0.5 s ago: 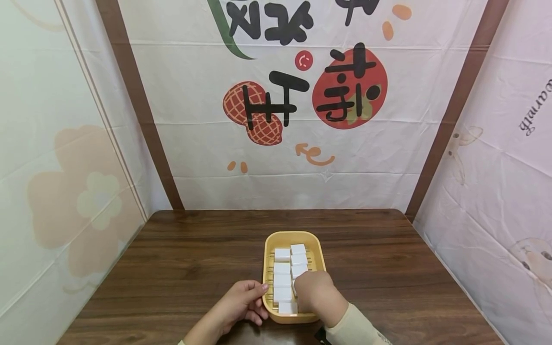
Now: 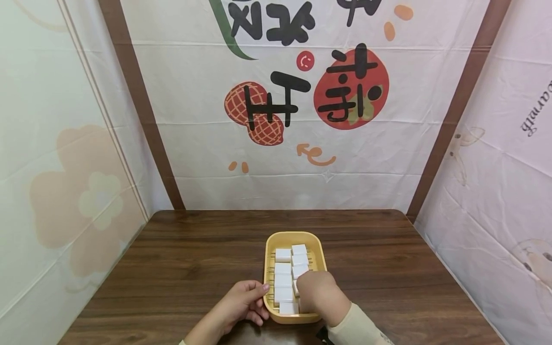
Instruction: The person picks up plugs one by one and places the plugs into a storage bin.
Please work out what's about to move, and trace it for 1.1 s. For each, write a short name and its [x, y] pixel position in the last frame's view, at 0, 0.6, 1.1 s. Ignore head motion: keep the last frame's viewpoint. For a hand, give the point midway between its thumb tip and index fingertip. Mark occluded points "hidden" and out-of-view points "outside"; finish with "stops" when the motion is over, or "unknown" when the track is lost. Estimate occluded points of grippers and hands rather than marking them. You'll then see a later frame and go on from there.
right hand: [296, 299] [296, 297] [292, 287]

